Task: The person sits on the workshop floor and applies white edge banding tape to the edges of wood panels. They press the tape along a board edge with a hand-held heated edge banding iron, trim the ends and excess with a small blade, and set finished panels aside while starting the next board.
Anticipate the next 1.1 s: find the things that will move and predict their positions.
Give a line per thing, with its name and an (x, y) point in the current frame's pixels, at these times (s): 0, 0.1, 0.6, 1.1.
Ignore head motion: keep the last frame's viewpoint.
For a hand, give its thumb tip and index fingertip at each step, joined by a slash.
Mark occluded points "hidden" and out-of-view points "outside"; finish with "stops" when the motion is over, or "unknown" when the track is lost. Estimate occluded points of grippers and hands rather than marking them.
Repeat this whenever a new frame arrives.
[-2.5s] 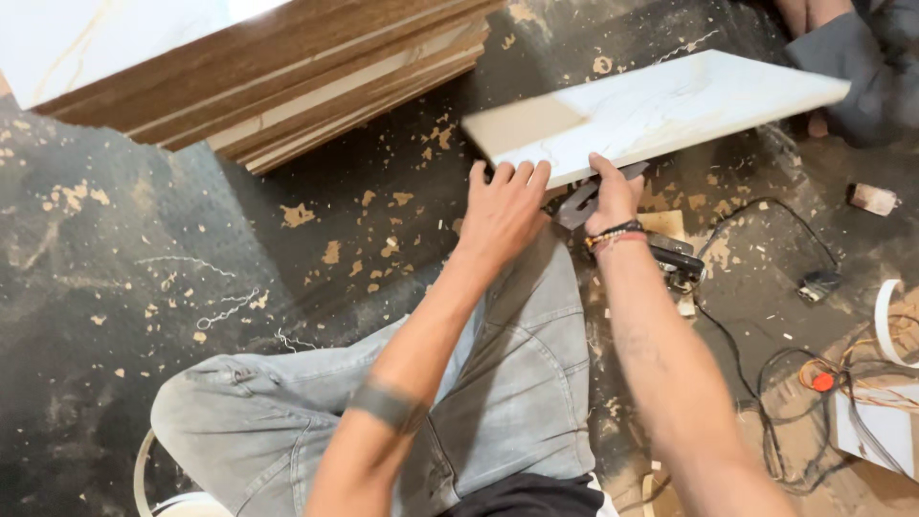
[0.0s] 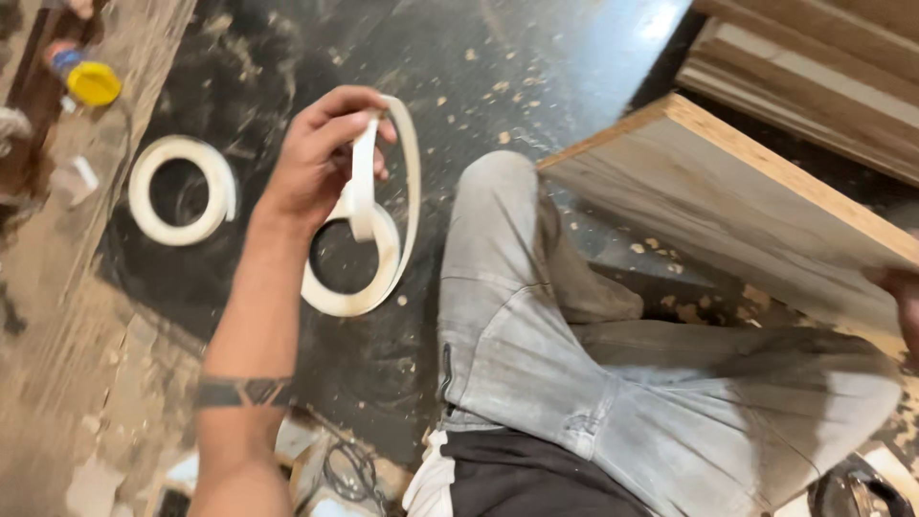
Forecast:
white marble-patterned wood panel: (732, 215) (740, 214) (765, 271) (749, 270)
white edge banding tape roll with loose strip: (362, 215) (391, 212) (689, 232) (780, 221)
left hand: (365, 119)/(380, 96) (367, 122)/(386, 86) (591, 198)/(606, 170) (677, 221)/(711, 188)
right hand: (862, 257)/(883, 245) (873, 257)/(893, 246) (772, 284)/(775, 251) (904, 285)/(892, 248)

